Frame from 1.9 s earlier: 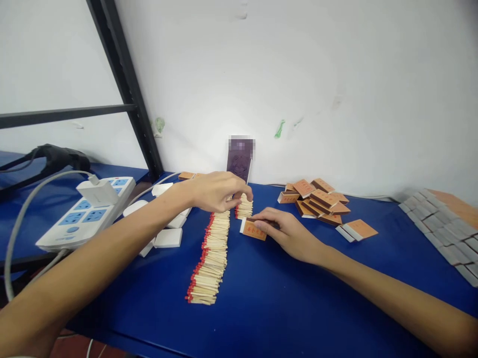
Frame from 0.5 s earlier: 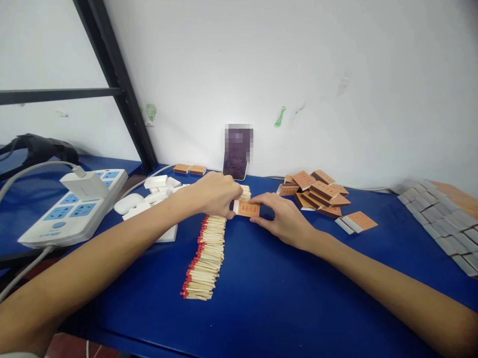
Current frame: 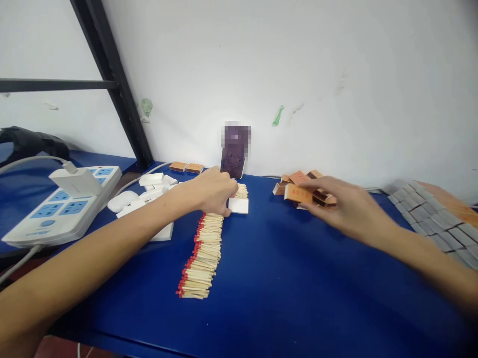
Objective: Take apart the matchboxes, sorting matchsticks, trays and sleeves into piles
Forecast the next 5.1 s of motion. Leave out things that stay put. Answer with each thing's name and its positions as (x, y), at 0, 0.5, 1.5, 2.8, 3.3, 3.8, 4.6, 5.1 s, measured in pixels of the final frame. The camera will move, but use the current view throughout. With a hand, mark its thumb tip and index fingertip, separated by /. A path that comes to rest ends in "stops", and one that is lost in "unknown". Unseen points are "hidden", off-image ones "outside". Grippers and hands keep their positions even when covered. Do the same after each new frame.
orange matchbox sleeve: (300, 195) (321, 181) stops
white matchbox tray: (238, 206) (239, 205) (239, 202) hidden (188, 203) (190, 206) (190, 214) (167, 178)
orange matchbox sleeve: (344, 222) (344, 222) (344, 222) (254, 236) stops
white matchbox tray: (337, 225) (337, 225) (337, 225) (243, 234) stops
right hand: (305, 201)/(300, 188) (331, 176)/(332, 179) (359, 234)/(340, 218) (256, 246)/(245, 230) (258, 241)/(247, 223) stops

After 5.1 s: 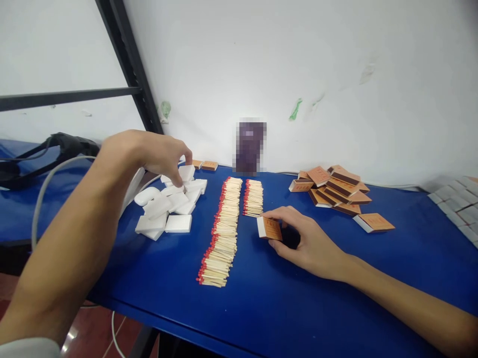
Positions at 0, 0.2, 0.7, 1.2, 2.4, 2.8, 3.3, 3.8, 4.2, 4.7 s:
white matchbox tray: (186, 174) (184, 176) (179, 182) hidden hidden hidden hidden hidden hidden hidden
orange matchbox sleeve: (273, 229) (272, 229) (272, 223) (272, 228) (262, 216) (263, 212) (288, 213) (345, 160) (338, 164) (338, 164)
white matchbox tray: (261, 227) (261, 227) (261, 222) (259, 218) (248, 212) (249, 210) (254, 212) (254, 210) (256, 209) (256, 206)
right hand: (273, 238)/(262, 219) (273, 238)/(262, 219) (275, 232)/(263, 215) (274, 233)/(266, 221) (264, 223)/(258, 212) (266, 220)/(261, 211) (292, 220)/(285, 210) (344, 163)/(352, 163) (335, 162)/(343, 166) (373, 180)/(372, 183)

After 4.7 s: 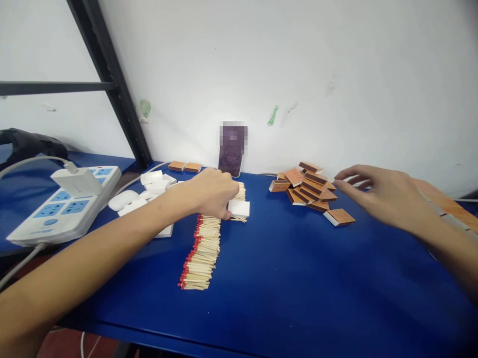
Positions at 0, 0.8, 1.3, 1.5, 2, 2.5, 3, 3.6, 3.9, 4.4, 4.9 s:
white matchbox tray: (239, 208) (203, 190) (182, 180) stops
orange matchbox sleeve: (341, 216) (320, 226) (296, 223) (280, 220) (255, 217) (252, 238) (247, 226) (246, 220) (245, 218) (249, 222) (273, 219)
white matchbox tray: (331, 218) (306, 226) (282, 223) (266, 220) (242, 216) (237, 236) (233, 224) (233, 218) (232, 216) (232, 220) (235, 220)
right hand: (337, 181)/(337, 184) (318, 233)/(308, 219) (294, 230)/(286, 217) (278, 227)/(271, 211) (256, 225)/(249, 214) (256, 223)/(248, 225) (249, 237)/(241, 218) (249, 228)/(240, 213) (247, 227)/(241, 213) (254, 230)/(246, 217) (279, 226)/(273, 212)

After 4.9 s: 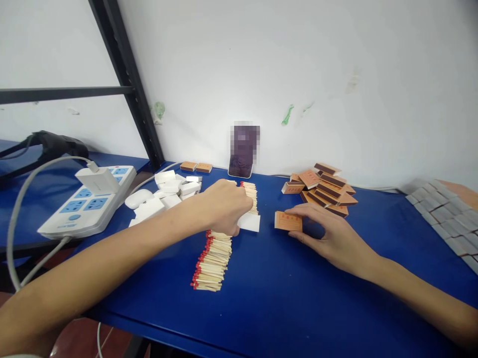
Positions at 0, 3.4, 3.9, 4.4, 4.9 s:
orange matchbox sleeve: (288, 222) (363, 211) stops
white matchbox tray: (249, 222) hidden hidden (188, 191) (188, 191)
red-tipped matchstick: hidden (248, 242) (246, 229) (247, 231) hidden
right hand: (293, 229)/(287, 215) (254, 237)/(259, 246) (250, 230)/(250, 231) (256, 226)/(254, 231) (274, 233)/(272, 229)

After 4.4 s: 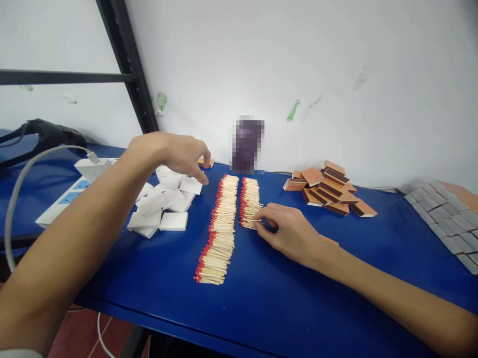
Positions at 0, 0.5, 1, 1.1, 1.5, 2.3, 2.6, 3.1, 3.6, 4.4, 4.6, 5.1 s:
orange matchbox sleeve: (330, 243) (328, 242) (326, 242) (319, 235) (292, 226) (284, 218) (283, 218) (282, 219) (287, 193) (300, 190) (305, 207) (274, 223)
white matchbox tray: hidden hidden hidden hidden (282, 232) (273, 221) (272, 221) (271, 220) (274, 200) (272, 188) (270, 197) (251, 219)
right hand: (258, 221)/(256, 226) (276, 229)/(274, 224) (321, 251)/(311, 226) (315, 246)/(308, 221) (283, 232)/(272, 217) (276, 222)/(265, 208) (274, 222)/(261, 205) (273, 221)/(261, 206) (271, 203)/(273, 186) (280, 205)/(278, 182) (283, 213)/(276, 201) (268, 229)/(259, 215)

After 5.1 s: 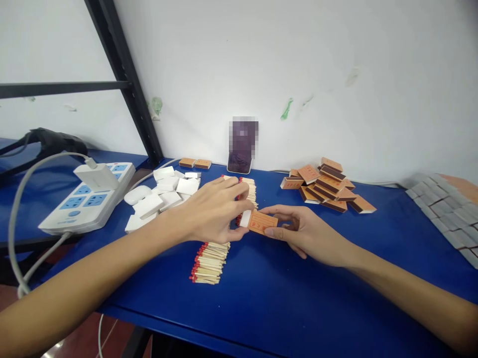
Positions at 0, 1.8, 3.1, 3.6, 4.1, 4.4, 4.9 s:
orange matchbox sleeve: (263, 223) (388, 238) (377, 212) stops
white matchbox tray: (246, 219) (250, 224) (250, 209) (249, 210) (226, 174) (191, 166) (199, 200)
orange matchbox with white tray: hidden hidden hidden hidden (378, 236) (277, 247) (269, 240)
left hand: (246, 227)/(250, 211) (241, 228)/(239, 212) (245, 214)/(239, 203) (245, 217)/(241, 204) (226, 183)/(219, 170) (194, 174)/(184, 164) (186, 181)/(180, 169)
right hand: (262, 229)/(255, 215) (386, 243)/(390, 229) unknown

